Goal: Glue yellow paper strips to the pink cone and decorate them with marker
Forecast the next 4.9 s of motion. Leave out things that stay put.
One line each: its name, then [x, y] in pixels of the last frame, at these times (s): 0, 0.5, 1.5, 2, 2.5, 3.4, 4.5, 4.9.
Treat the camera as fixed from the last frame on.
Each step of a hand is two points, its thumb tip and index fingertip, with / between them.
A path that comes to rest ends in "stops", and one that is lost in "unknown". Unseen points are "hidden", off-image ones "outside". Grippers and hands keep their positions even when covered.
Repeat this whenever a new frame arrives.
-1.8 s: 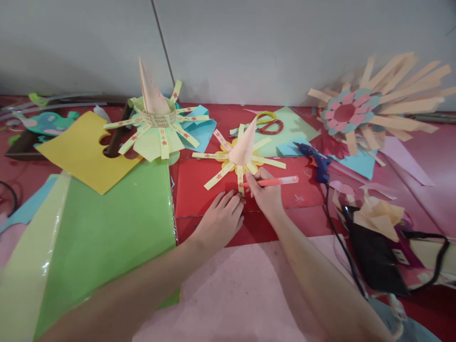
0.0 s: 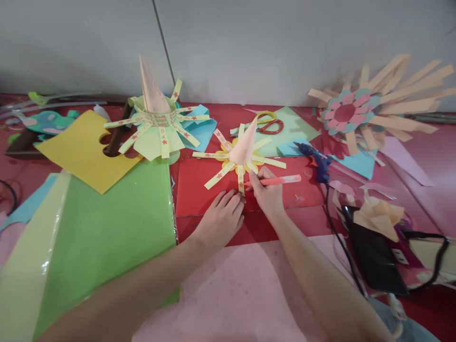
pink paper cone with yellow strips: [242, 153] [243, 153] [242, 153] [244, 150] [271, 128] [243, 154] [246, 152] [245, 151]
red marker: [276, 181] [276, 180] [291, 159] [283, 146] [349, 135] [271, 150] [281, 180] [278, 178]
left hand: [242, 212]/[244, 200] [242, 212]/[245, 200] [242, 213]/[243, 199] [245, 216]/[251, 202] [259, 244]/[265, 232] [252, 225]/[259, 210] [249, 221]/[251, 198] [249, 221]/[250, 200]
right hand: [250, 171]/[261, 185] [249, 172]/[260, 185] [277, 132]/[267, 129] [258, 125]/[261, 124] [304, 96]/[308, 102] [251, 134]/[255, 131] [268, 157]/[261, 157] [268, 158]/[259, 159]

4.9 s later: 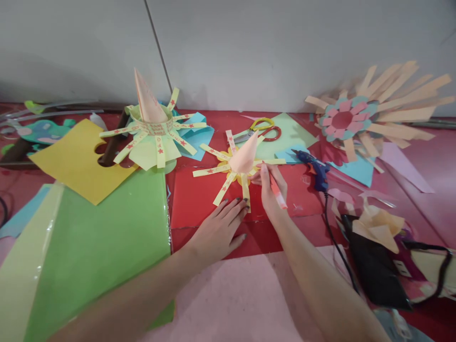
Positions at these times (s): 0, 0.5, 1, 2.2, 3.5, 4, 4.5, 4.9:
red marker: [276, 189] [271, 188] [264, 187] [266, 187] [269, 189] [262, 183] [255, 183] [266, 185]
right hand: [265, 168]/[256, 169] [260, 169]/[257, 171] [255, 169]/[254, 169] [259, 169]/[257, 170] [261, 171]/[262, 166] [251, 173]/[257, 163] [242, 177]/[249, 163] [256, 171]/[260, 162]

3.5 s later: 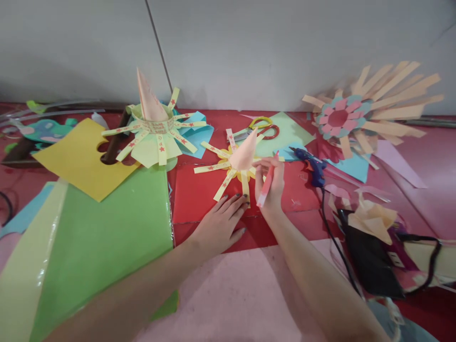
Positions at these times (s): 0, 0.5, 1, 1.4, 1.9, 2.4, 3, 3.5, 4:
red marker: [267, 184] [260, 179] [254, 179] [265, 180] [282, 185] [281, 176] [280, 176] [278, 182] [251, 184]
right hand: [260, 167]/[261, 162] [250, 169]/[255, 159] [242, 173]/[248, 160] [255, 167]/[258, 158] [265, 162]/[254, 167] [253, 164]/[258, 177] [255, 163]/[255, 176] [254, 168]/[255, 175] [240, 178]/[239, 173]

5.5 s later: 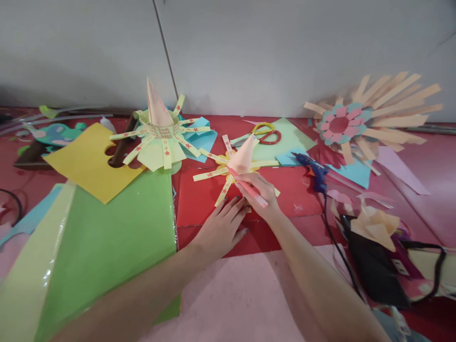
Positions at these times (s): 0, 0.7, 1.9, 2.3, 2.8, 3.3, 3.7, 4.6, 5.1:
red marker: [249, 189] [253, 190] [254, 190] [254, 190] [254, 191] [255, 187] [267, 188] [267, 193] [282, 178]
right hand: [240, 186]/[237, 180] [240, 185]/[236, 182] [241, 184]/[238, 184] [242, 184]/[237, 184] [240, 185]/[235, 185] [243, 182]/[239, 177] [254, 177]/[245, 178] [247, 183]/[247, 191] [262, 171]/[259, 182]

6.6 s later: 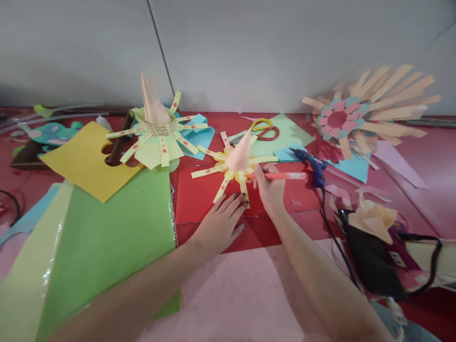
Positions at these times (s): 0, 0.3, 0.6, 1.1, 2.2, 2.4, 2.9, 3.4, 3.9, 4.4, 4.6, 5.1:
red marker: [279, 176] [273, 176] [271, 175] [271, 176] [277, 176] [275, 176] [271, 176] [280, 178] [282, 183] [280, 185] stops
right hand: [255, 165]/[258, 178] [250, 167]/[257, 178] [250, 167]/[256, 178] [249, 169]/[255, 180] [254, 165]/[259, 179] [249, 168]/[261, 184] [249, 171]/[259, 184] [258, 169]/[264, 185] [260, 173]/[259, 185] [252, 176]/[262, 191] [249, 178]/[259, 192] [254, 178]/[263, 190]

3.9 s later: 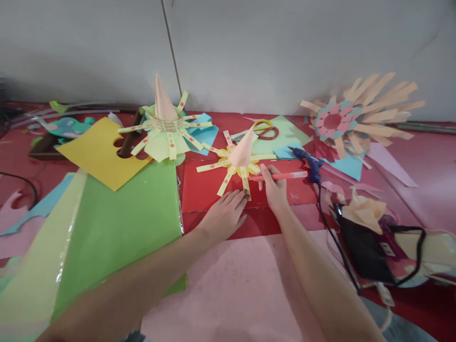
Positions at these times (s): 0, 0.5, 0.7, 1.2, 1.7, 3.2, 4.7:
right hand: [261, 166]/[260, 178] [254, 169]/[263, 183] stops

